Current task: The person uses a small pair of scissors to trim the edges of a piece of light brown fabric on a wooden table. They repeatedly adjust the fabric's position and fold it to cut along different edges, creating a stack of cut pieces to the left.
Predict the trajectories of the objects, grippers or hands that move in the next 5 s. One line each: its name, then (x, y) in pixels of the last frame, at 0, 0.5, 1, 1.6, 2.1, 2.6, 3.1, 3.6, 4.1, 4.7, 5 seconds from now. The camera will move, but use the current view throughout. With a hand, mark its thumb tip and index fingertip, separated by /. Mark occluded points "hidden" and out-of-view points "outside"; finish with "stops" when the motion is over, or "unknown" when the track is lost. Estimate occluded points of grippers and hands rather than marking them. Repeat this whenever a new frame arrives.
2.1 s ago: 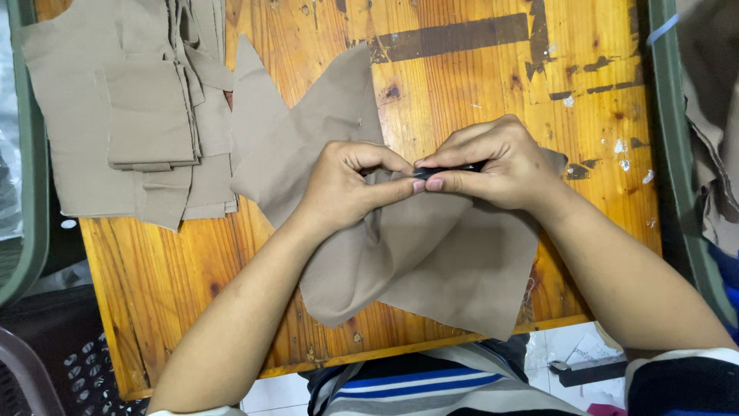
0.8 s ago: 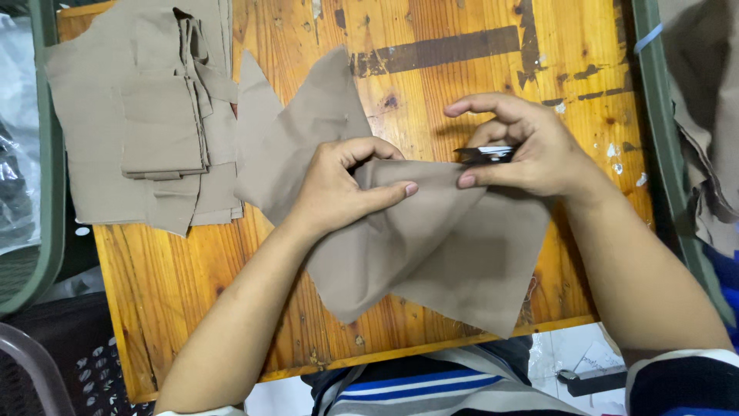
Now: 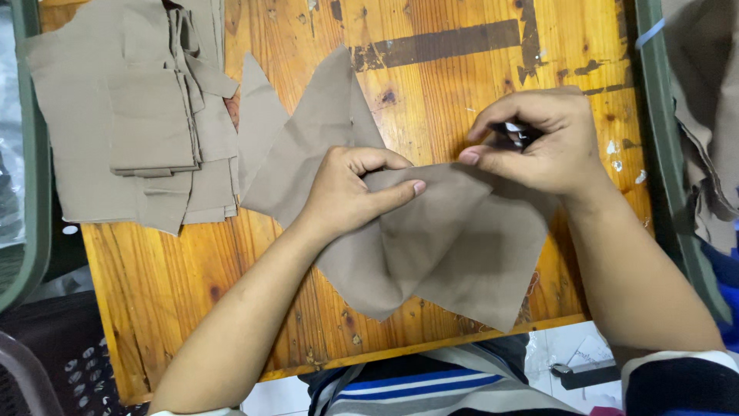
small black scissors: (514, 133) (465, 150) (467, 139) (494, 109) (469, 137) (475, 155) (455, 168) (452, 171) (452, 172) (523, 163) (559, 163)
left hand: (423, 185)/(414, 180) (423, 188)/(419, 178) (422, 183)/(425, 167) (422, 181)/(426, 167) (419, 186)/(427, 156) (423, 161)/(432, 164) (425, 160)/(435, 160) (426, 158)/(436, 161) (426, 160)/(435, 161) (391, 149)/(393, 133) (421, 176)/(409, 171)
right hand: (457, 157)/(475, 139) (423, 172)/(422, 166) (424, 148)/(421, 144) (453, 115)/(456, 114) (424, 138)/(425, 137) (453, 173)/(443, 161) (442, 177)/(427, 170) (432, 181)/(413, 173) (432, 182)/(414, 177) (487, 191)/(480, 178) (527, 191)/(514, 181)

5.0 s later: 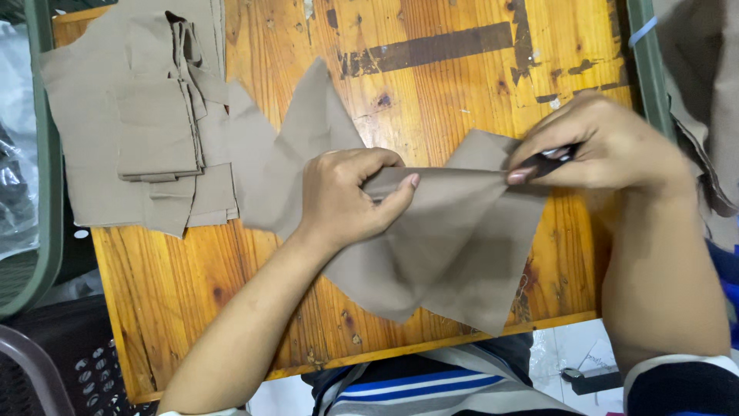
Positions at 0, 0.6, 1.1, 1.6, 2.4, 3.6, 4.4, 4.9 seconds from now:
light brown fabric piece: (410, 222) (405, 238) stops
small black scissors: (547, 158) (474, 165) (467, 159) (457, 155) (458, 165) (455, 165) (456, 164) (469, 166)
left hand: (412, 174)/(401, 170) (425, 190)/(430, 188) (423, 188)/(427, 186) (429, 188)/(430, 181) (408, 170)/(420, 174) (408, 165)/(417, 170) (412, 167)/(421, 171) (396, 164)/(409, 154)
right hand: (517, 187)/(505, 178) (435, 188)/(423, 169) (431, 177)/(428, 175) (425, 171)/(422, 171) (444, 175)/(440, 169) (438, 173)/(445, 174) (439, 173)/(446, 178) (434, 186)/(432, 184)

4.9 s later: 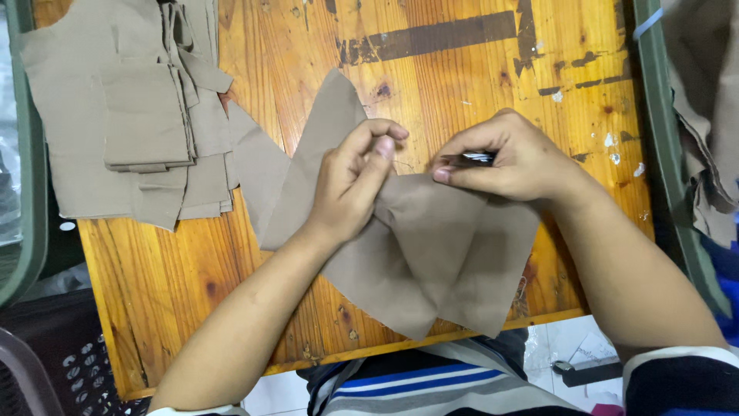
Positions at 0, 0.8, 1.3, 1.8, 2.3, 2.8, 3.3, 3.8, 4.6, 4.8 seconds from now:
light brown fabric piece: (404, 231) (404, 231) (404, 229) (405, 229) (403, 232) (402, 232) (403, 232) (403, 236) (416, 261) (414, 258)
small black scissors: (471, 158) (460, 165) (464, 147) (456, 149) (460, 161) (453, 166) (455, 165) (465, 174) (518, 173) (522, 164)
left hand: (397, 155)/(410, 145) (421, 183)/(421, 183) (419, 180)/(428, 175) (418, 175)/(428, 173) (407, 162)/(416, 160) (410, 164)/(417, 162) (411, 163)/(419, 160) (392, 149)/(408, 139) (409, 255)/(424, 222) (423, 198)/(427, 190)
right hand: (435, 179)/(433, 176) (430, 182)/(426, 180) (425, 163)/(421, 161) (424, 154)/(419, 154) (447, 170)/(445, 167) (446, 171)/(454, 181) (447, 169)/(454, 179) (434, 198)/(425, 190) (495, 197)/(485, 195) (501, 187)/(493, 187)

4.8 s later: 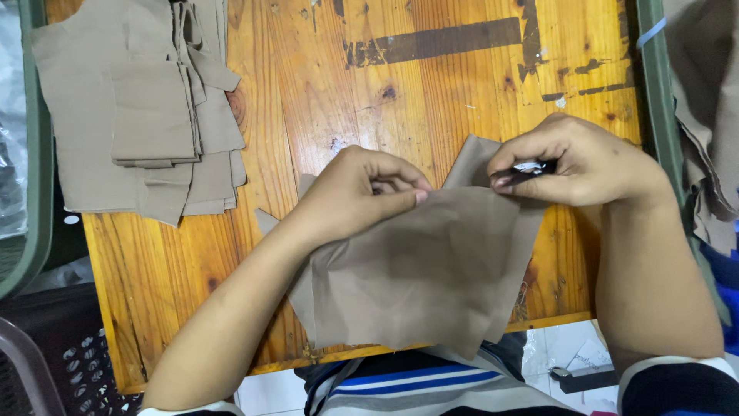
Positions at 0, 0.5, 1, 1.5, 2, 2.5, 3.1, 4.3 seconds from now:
small black scissors: (525, 169) (483, 175) (482, 144) (476, 162) (480, 149) (498, 123) (491, 135) (484, 168)
left hand: (426, 199)/(430, 192) (433, 197)/(438, 195) (438, 214)/(445, 202) (438, 215)/(447, 199) (433, 205)/(448, 192) (428, 222)/(446, 211) (450, 195)/(460, 189) (440, 176)/(448, 167)
right hand: (504, 190)/(496, 190) (451, 200)/(443, 190) (444, 158)/(444, 156) (441, 185)/(441, 183) (444, 161)/(441, 161) (467, 125)/(463, 132) (459, 138)/(444, 118) (460, 185)/(459, 188)

